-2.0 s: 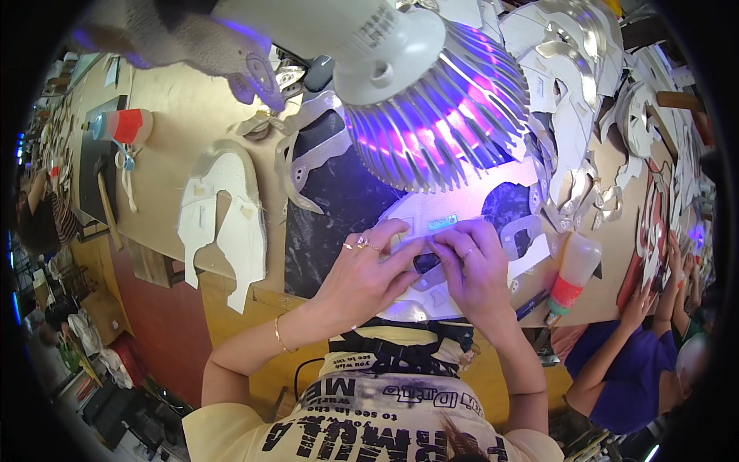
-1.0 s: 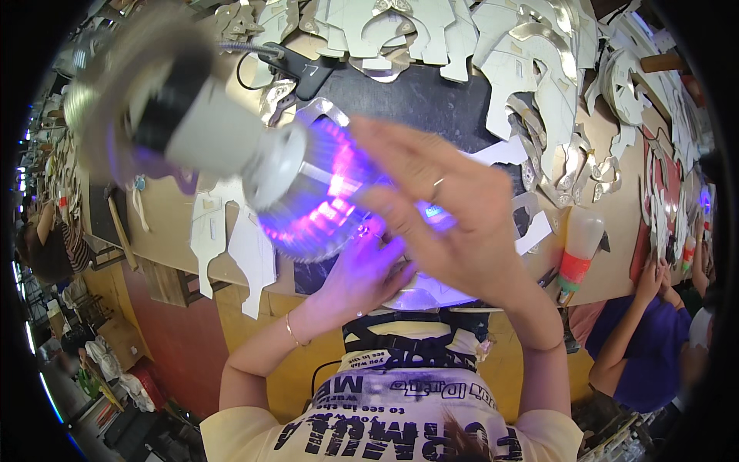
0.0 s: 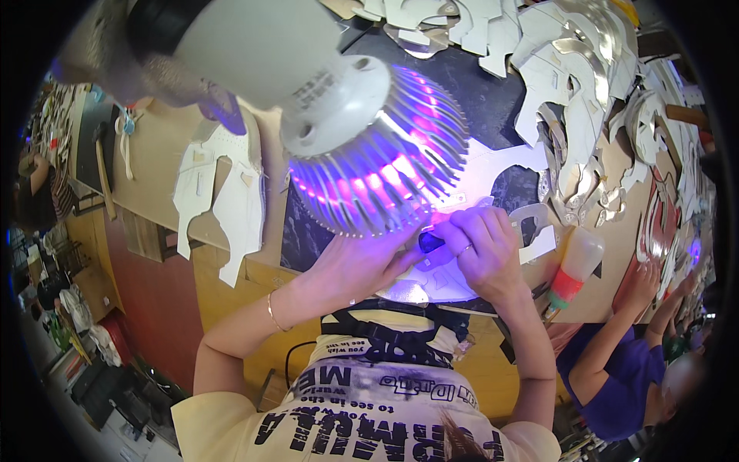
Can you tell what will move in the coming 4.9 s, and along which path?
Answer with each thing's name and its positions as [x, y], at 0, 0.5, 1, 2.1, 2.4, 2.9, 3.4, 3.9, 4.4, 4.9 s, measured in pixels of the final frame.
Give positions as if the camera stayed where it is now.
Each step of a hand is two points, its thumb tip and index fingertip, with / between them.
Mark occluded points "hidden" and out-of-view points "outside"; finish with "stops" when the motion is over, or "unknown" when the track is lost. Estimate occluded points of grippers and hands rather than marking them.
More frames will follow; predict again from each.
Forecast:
silver U-shaped eyelet trim: [425, 228] hidden hidden [426, 233] [440, 230] [432, 239] [436, 233] [442, 232] stops
left hand: [412, 257]/[428, 212] [409, 255]/[425, 211] [400, 258]/[421, 218] [406, 270]/[423, 227] [418, 263]/[444, 218] [426, 262]/[437, 217] [425, 265]/[436, 218] [420, 262]/[445, 218] [420, 264]/[442, 222] [413, 266]/[441, 221]
right hand: [448, 244]/[441, 220] [453, 243]/[439, 223] [449, 250]/[437, 227] [444, 259]/[439, 227] [475, 231]/[503, 202] [461, 246]/[468, 232] [466, 225]/[474, 211] [464, 229]/[475, 214] [464, 233]/[487, 210] [471, 230]/[483, 213]

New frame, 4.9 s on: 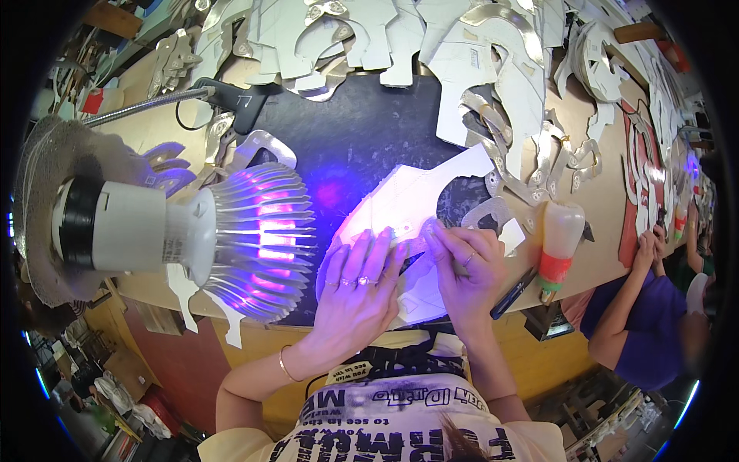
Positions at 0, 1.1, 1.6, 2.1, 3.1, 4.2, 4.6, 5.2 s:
white shoe upper: [404, 240] [410, 243] [415, 257] [418, 257] [414, 265] [379, 283] [377, 285] [386, 283]
silver U-shaped eyelet trim: [404, 249] [413, 253] [412, 241] [409, 237] [381, 252] [370, 276] stops
wooden-handled hammer: [583, 237] [583, 237] [583, 237] [583, 237] [572, 240] [453, 251] [399, 277] [406, 292]
left hand: [388, 292]/[399, 246] [396, 273]/[412, 234] [394, 266]/[414, 224] [391, 258]/[408, 215] [431, 316]/[433, 263] [340, 312]/[311, 284] [347, 306]/[319, 276] [356, 310]/[317, 276]
right hand: [432, 244]/[436, 226] [441, 248]/[438, 215] [456, 237]/[434, 209] [457, 233]/[434, 211] [572, 230]/[567, 230] [446, 278]/[441, 245] [420, 289]/[403, 261] [427, 308]/[412, 287]

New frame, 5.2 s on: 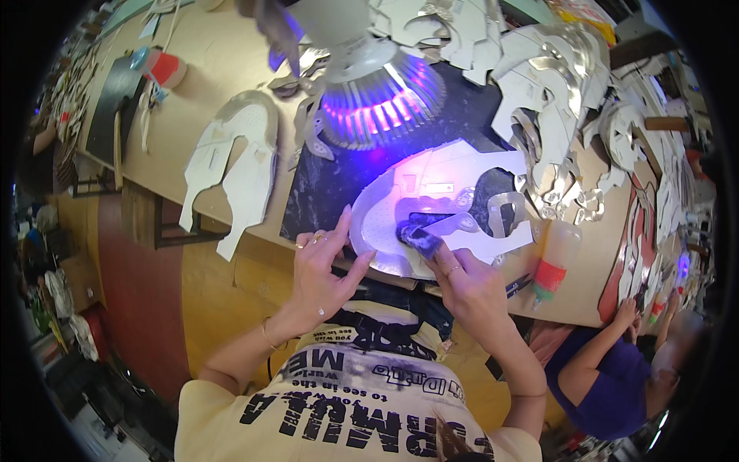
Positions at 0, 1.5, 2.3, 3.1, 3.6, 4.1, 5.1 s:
white shoe upper: [427, 214] [419, 266] [437, 8] stops
silver U-shaped eyelet trim: [400, 217] [423, 256] outside stops
wooden-handled hammer: [427, 245] [476, 221] [476, 221] [476, 221] [476, 221] [476, 221] [503, 208]
left hand: [368, 255]/[348, 207] [430, 212]/[442, 189] [382, 244]/[393, 232] [378, 243]/[387, 233] [374, 242]/[385, 232] [370, 238]/[379, 220] [380, 176]/[364, 147]
right hand: [437, 271]/[432, 244] [476, 232]/[487, 198] outside unknown

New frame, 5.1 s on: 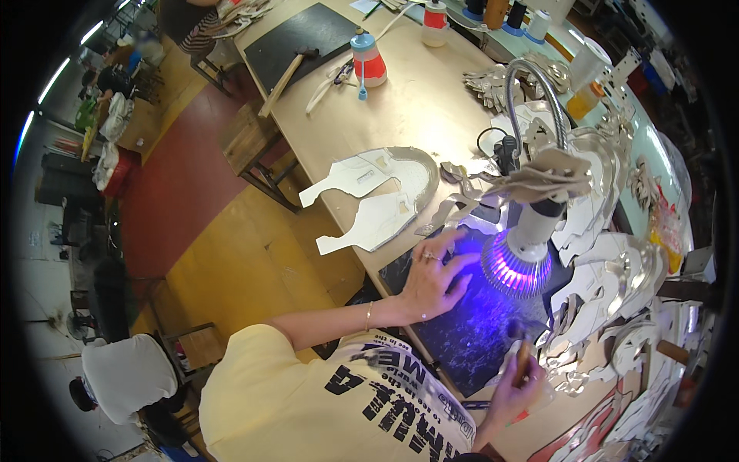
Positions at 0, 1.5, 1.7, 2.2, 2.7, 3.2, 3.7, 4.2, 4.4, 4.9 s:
wooden-handled hammer: [522, 350] [531, 427] stops
white shoe upper: [595, 297] [595, 297] [595, 297] [573, 281] [578, 285] [626, 295] [534, 317] [484, 306] stops
silver U-shaped eyelet trim: hidden [522, 346] [487, 352] [469, 317] [472, 321] [473, 334] [431, 386] [442, 379] [450, 370] [450, 352]
left hand: [466, 280]/[473, 256] [456, 354]/[476, 340] [472, 345]/[488, 329] [463, 314]/[480, 311] [464, 317]/[484, 314] [463, 331]/[487, 332] [428, 381]/[455, 388] [444, 392]/[446, 396] [464, 379]/[462, 387] [448, 350]/[458, 349]
right hand: [516, 360]/[531, 360] [519, 353]/[515, 339] [498, 372]/[495, 352] [607, 295]/[611, 295] [608, 295]/[614, 293] [653, 328]/[661, 322] [583, 329]/[594, 318] [510, 338]/[522, 329] [492, 347]/[501, 333] [458, 359]/[455, 354]

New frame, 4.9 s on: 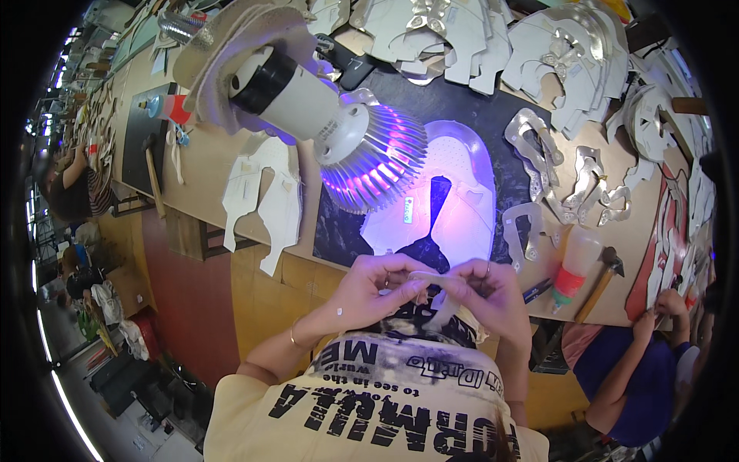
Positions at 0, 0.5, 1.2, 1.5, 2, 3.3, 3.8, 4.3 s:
glue squeeze bottle with red band: [575, 267] [578, 260] [556, 213] [524, 188] [506, 218] [537, 196] [496, 163] [542, 157]
white shoe upper: [436, 199] [436, 199] [449, 206] [446, 207] [442, 209] [446, 213] [444, 205] [450, 204]
silver U-shaped eyelet trim: [430, 283] [337, 242] hidden hidden hidden hidden hidden hidden
left hand: [422, 284]/[436, 274] [313, 225]/[325, 237] [406, 223]/[393, 198] [410, 216]/[400, 194] [412, 216]/[403, 193] [412, 221]/[404, 199] [416, 223]/[398, 191] [411, 225]/[397, 194]
right hand: [444, 285]/[441, 278] [563, 254]/[605, 238] [523, 220]/[555, 192] [482, 186]/[514, 167] [471, 217]/[506, 193] [487, 212]/[512, 184] [449, 172]/[476, 151] [508, 150]/[527, 139]

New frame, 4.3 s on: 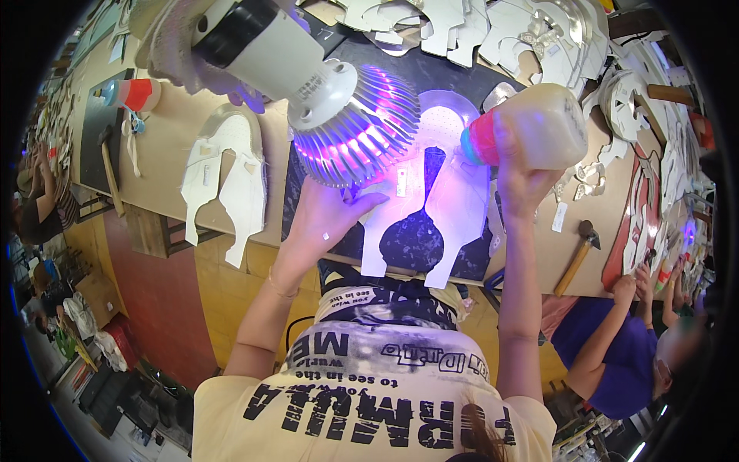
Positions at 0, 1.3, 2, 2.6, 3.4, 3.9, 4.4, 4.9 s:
glue squeeze bottle with red band: [525, 131] [497, 139] [581, 236] [569, 241] stops
silver U-shaped eyelet trim: hidden hidden [417, 317] [411, 298] [430, 166] stops
left hand: [386, 202]/[368, 170] [384, 200]/[363, 174] [426, 333]/[413, 320] [418, 312]/[409, 301] [427, 153]/[415, 147] [426, 154]/[412, 152] [424, 151]/[404, 156] [424, 146]/[402, 154]
right hand: [491, 122]/[509, 112] [479, 141]/[490, 126] [576, 220]/[586, 220] [435, 317]/[443, 267] [448, 159]/[453, 158] [450, 158]/[454, 159] [449, 160]/[453, 159] [444, 166]/[448, 148]

